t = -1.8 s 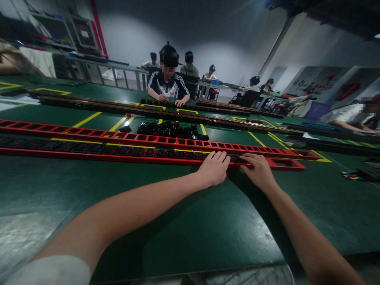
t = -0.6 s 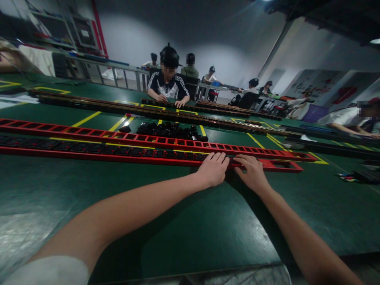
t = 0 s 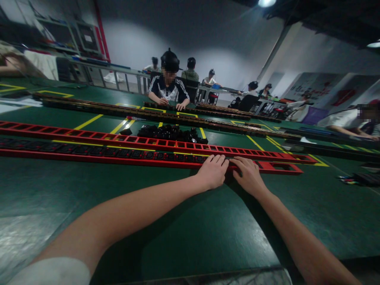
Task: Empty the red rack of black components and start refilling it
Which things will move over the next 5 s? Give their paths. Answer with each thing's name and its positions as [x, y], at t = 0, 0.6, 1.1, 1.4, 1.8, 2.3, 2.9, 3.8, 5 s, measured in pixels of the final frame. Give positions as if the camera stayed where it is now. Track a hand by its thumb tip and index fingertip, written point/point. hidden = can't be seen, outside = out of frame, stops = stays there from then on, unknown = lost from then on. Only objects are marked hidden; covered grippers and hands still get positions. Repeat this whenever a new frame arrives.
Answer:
long red slotted rack: [164, 159] [164, 159] [164, 159] [164, 159] [160, 158] [161, 159] [158, 165] stops
long red slotted rack: [167, 145] [167, 145] [167, 145] [167, 145] [167, 145] [167, 145] [161, 144] [151, 143] [148, 214]
batch of black components: [157, 156] [157, 156] [157, 156] [157, 156] [150, 154] [152, 156] [148, 162] [148, 162] [146, 160]
left hand: [225, 173]/[228, 160] [222, 170]/[227, 161] [173, 164]/[183, 156] [131, 162]/[145, 153] [41, 146]/[55, 139] unknown
right hand: [235, 170]/[229, 160] [232, 169]/[227, 161] [230, 167]/[227, 159] [230, 167]/[227, 158] [216, 166]/[217, 156] [202, 170]/[202, 159] [211, 155]/[208, 145] [251, 172]/[248, 156] [221, 174]/[221, 164]

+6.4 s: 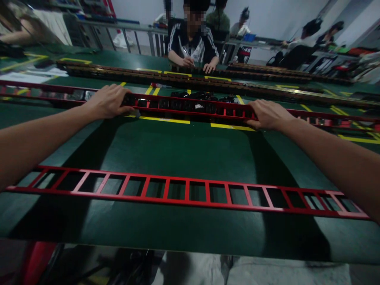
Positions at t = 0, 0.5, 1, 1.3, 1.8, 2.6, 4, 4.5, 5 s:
long red slotted rack: [193, 108] [197, 93] [197, 103] [198, 106] [200, 116] [197, 107] [197, 127] stops
batch of black components: [189, 105] [193, 92] [207, 114] [207, 114] [207, 114] [207, 114] [207, 114] [199, 108] [203, 106]
left hand: [136, 106]/[129, 92] [131, 95]/[128, 87] [136, 103]/[135, 98] [190, 98]/[192, 101] [155, 123]/[162, 109] [167, 112]/[169, 103] [163, 117]/[163, 112] unknown
right hand: [245, 121]/[246, 106] [275, 107]/[263, 95] [272, 112]/[263, 102] [272, 116]/[263, 108] [274, 126]/[271, 117] [237, 104]/[239, 116] [233, 132]/[236, 133] [313, 110]/[315, 114] [257, 96]/[249, 98]

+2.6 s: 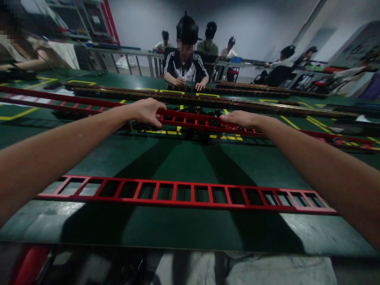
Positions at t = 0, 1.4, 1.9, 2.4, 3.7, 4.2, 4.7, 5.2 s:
long red slotted rack: [187, 120] [187, 137] stops
long red slotted rack: [185, 194] [185, 194] [185, 194] [185, 194] [190, 155] stops
batch of black components: [196, 129] [196, 129] [191, 121] stops
small black component: hidden hidden hidden hidden [177, 130] [179, 141] [177, 142] [179, 145]
left hand: [160, 125]/[162, 117] [157, 129]/[157, 125] unknown
right hand: [218, 118]/[223, 127] [218, 140]/[221, 142] [287, 121]/[291, 124] [237, 110]/[232, 112] [223, 168]/[224, 156] [263, 149]/[250, 101] unknown

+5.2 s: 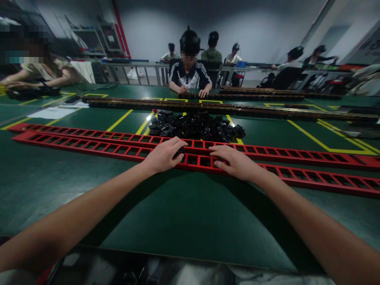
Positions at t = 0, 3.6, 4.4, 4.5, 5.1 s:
small black component: [179, 152] [185, 156] [187, 155] [188, 156] [191, 157]
left hand: [182, 154]/[188, 146] [187, 162]/[193, 149] [189, 162]/[195, 149] stops
right hand: [215, 162]/[208, 156] [223, 133]/[218, 117] [200, 169]/[200, 154] [201, 170]/[202, 153] [201, 173]/[198, 158]

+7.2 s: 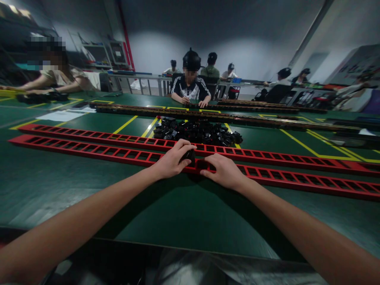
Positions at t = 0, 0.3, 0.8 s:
small black component: [189, 156] [191, 164] [196, 162]
left hand: [190, 160]/[198, 149] [186, 167]/[199, 163] [192, 163]/[197, 161]

